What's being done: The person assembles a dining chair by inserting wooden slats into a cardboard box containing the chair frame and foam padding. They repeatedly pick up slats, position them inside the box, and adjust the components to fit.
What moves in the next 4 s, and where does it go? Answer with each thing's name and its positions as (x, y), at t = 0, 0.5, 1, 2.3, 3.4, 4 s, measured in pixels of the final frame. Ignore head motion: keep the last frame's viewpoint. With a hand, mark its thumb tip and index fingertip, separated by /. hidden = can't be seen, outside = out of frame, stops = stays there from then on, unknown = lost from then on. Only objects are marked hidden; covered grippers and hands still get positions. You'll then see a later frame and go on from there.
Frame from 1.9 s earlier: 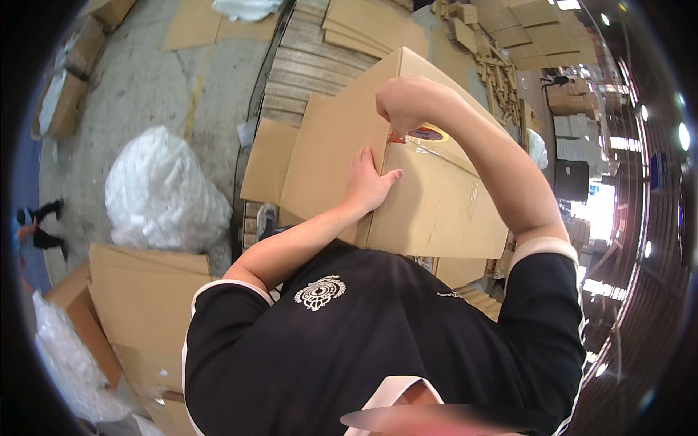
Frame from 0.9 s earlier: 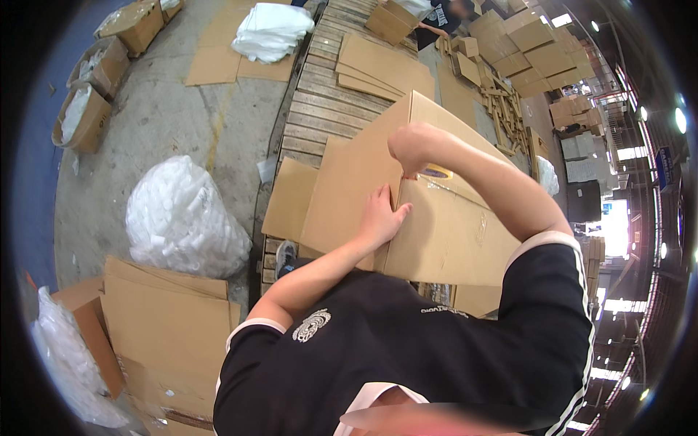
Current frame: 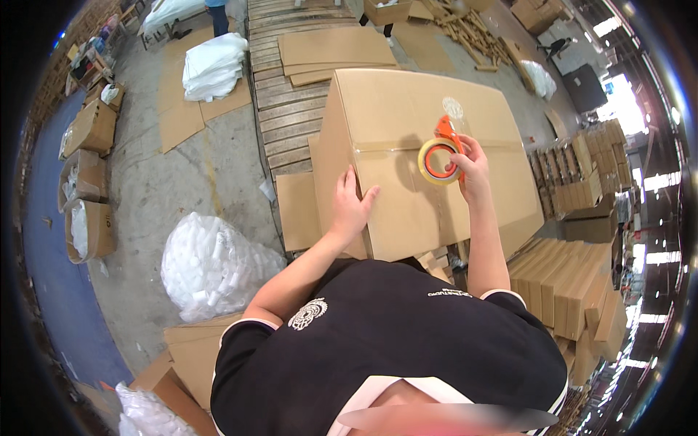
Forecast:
orange tape dispenser: (441, 156) (505, 170) (517, 186) (516, 192) (519, 194) (514, 208)
large cardboard chair box: (420, 163) (443, 161) (457, 172) (463, 175) (464, 183) (470, 196)
left hand: (375, 190)/(348, 168) (371, 194)/(348, 192) (351, 169)/(336, 197) (330, 164)/(320, 178) (337, 164)/(380, 132) (358, 147)/(368, 138)
right hand: (452, 157)/(454, 137) (515, 174)/(519, 160) (525, 190)/(526, 177) (523, 195)/(525, 181) (524, 197)/(528, 188) (521, 210)/(526, 200)

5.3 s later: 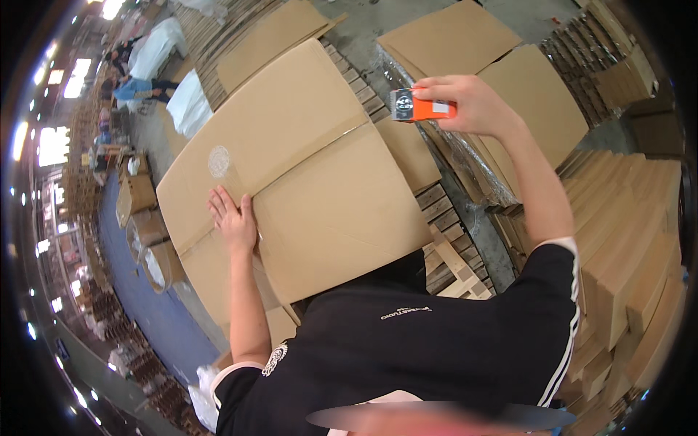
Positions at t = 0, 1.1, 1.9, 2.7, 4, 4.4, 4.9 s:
orange tape dispenser: (421, 106) (382, 117) (451, 131) (381, 240) outside (395, 420) (367, 380)
large cardboard chair box: (294, 185) (290, 196) (288, 198) (318, 191) (408, 207) (386, 209) (345, 225)
left hand: (245, 197)/(216, 187) (258, 201)/(225, 193) (266, 196)/(240, 169) (212, 49)/(204, 32) (345, 184)/(347, 171) (338, 187)/(340, 174) (282, 237)/(283, 221)
right hand: (441, 116)/(418, 95) (408, 112)/(391, 110) (456, 138)/(445, 112) (382, 241)/(398, 215) outside (408, 426)/(399, 429) (376, 377)/(380, 379)

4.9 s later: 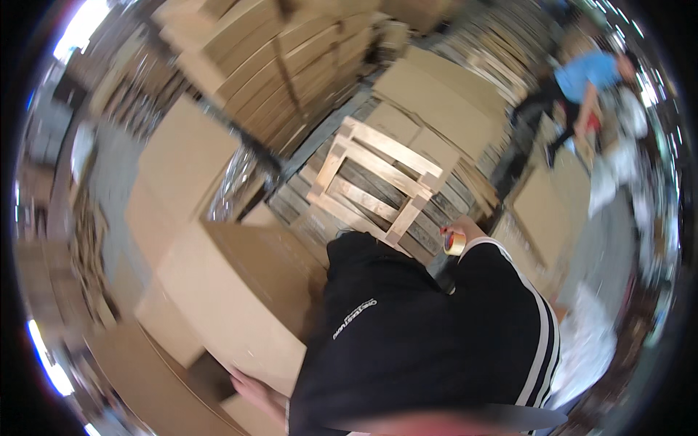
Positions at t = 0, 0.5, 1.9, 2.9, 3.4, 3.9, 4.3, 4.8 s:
orange tape dispenser: (454, 240) (383, 181) (404, 201) (401, 194) (425, 184) (255, 242) (256, 314) (141, 170)
large cardboard chair box: (224, 322) (247, 362) (304, 344) (305, 309) (282, 309) (272, 319) (263, 329) (267, 322)
left hand: (230, 370)/(235, 368) (228, 383)/(245, 396) (404, 370)/(398, 380) (432, 286)/(407, 278) (373, 293)/(355, 284) (375, 294)/(367, 285) (301, 334)/(307, 344) outside
right hand: (444, 231)/(452, 223) (378, 179)/(374, 162) (402, 198)/(404, 195) (393, 192)/(391, 189) (417, 181)/(419, 177) (267, 240)/(243, 238) (256, 313)/(246, 305) (139, 171)/(135, 166)

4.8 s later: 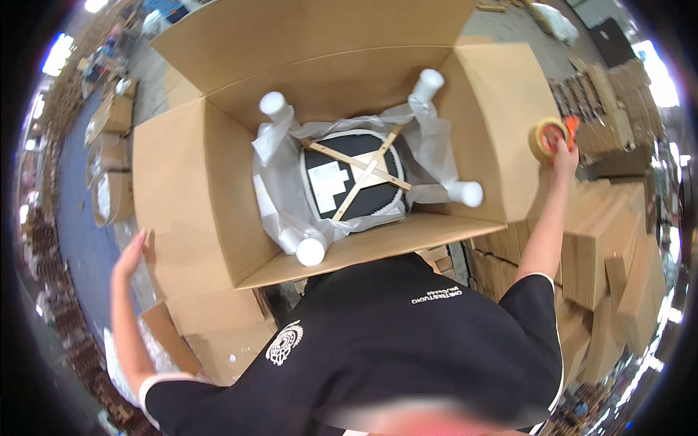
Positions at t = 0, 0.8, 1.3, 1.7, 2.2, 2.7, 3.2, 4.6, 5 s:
orange tape dispenser: (553, 137) (491, 86) (491, 83) (364, 139) (253, 338) (223, 334) (204, 330) (259, 346) (259, 346)
large cardboard chair box: (354, 163) (344, 147) (388, 261) stops
left hand: (144, 230)/(145, 225) (327, 19)/outside (349, 69)/(339, 66) (270, 287)/(274, 291) (323, 249)/(325, 237) (282, 338)/(283, 335) (329, 344)/(334, 342) (328, 348)/(344, 340) (352, 387)/(362, 383)
right hand: (555, 138)/(559, 133) (493, 93)/(490, 92) (494, 86)/(499, 69) (383, 99)/(376, 82) (259, 300)/(250, 296) (293, 262)/(289, 261) (210, 314)/(210, 312) (323, 336)/(318, 332) (361, 382)/(357, 379)

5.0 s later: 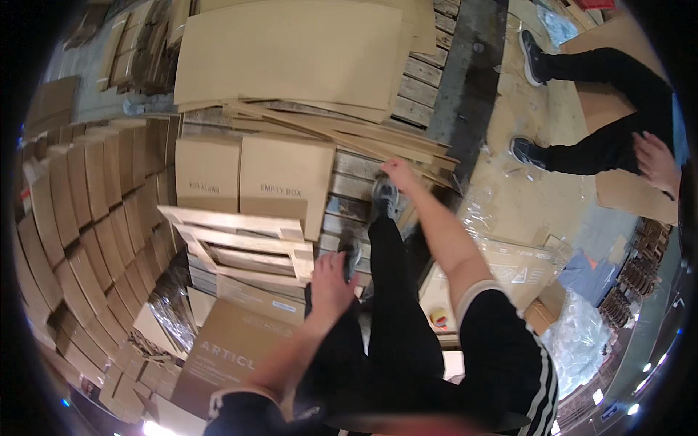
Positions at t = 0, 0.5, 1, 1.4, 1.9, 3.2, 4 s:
stack of flat cardboard sheets: (289, 57) (297, 71) (332, 40) (525, 122) (557, 193) (525, 211) (525, 211)
stack of flat cardboard sheets: hidden hidden hidden outside outside outside (572, 117)
left hand: (360, 280)/(343, 260) (402, 203)/(399, 187) (286, 124)/(293, 129) (444, 125)/(435, 114) (507, 148)/(499, 137) (429, 65)/(425, 75) (431, 1)/(416, 18)
right hand: (381, 166)/(387, 168) (385, 76)/(395, 86) (379, 63)/(385, 67) (518, 289)/(518, 278) (477, 217)/(465, 208) (376, 8)/(379, 14) (534, 173)/(527, 174)

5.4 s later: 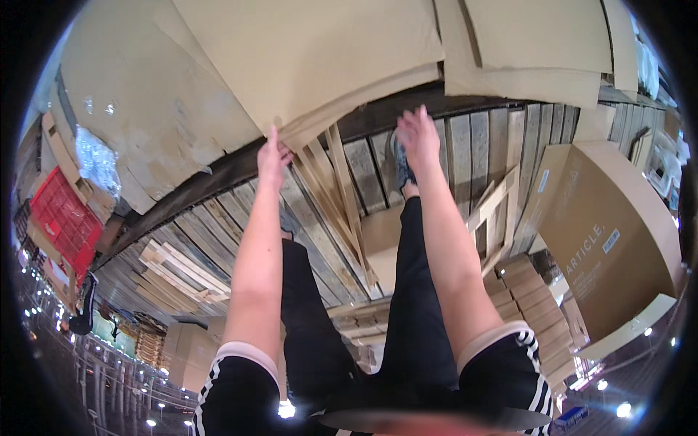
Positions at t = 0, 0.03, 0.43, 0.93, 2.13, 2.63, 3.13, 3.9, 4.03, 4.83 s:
stack of flat cardboard sheets: (316, 60) (317, 59) (248, 65) (223, 151) (223, 151) (223, 151) (223, 151) (223, 151) (223, 151) hidden
stack of flat cardboard sheets: (316, 54) (315, 55) (231, 66) (223, 147) (223, 147) (223, 147) (223, 147) (223, 147) (223, 147) hidden
bundle of long cardboard strips: (336, 207) (336, 207) (336, 207) (336, 207) (326, 201) (300, 219) (101, 270) (125, 329) stops
left hand: (270, 126)/(280, 138) (267, 125)/(284, 136) (219, 138)/(227, 135) (209, 166)/(206, 172) (334, 190)/(313, 180) (303, 214)/(304, 203) (68, 246)/(76, 208) (307, 320)/(312, 318) (323, 324)/(329, 323) (250, 334)/(256, 330)
right hand: (421, 116)/(414, 115) (422, 97)/(415, 97) (342, 86)/(345, 86) (344, 154)/(363, 149) (335, 163)/(343, 171) (298, 214)/(307, 208) (189, 222)/(197, 180) (223, 241)/(222, 222) (188, 280)/(192, 268) (190, 260)/(186, 264)

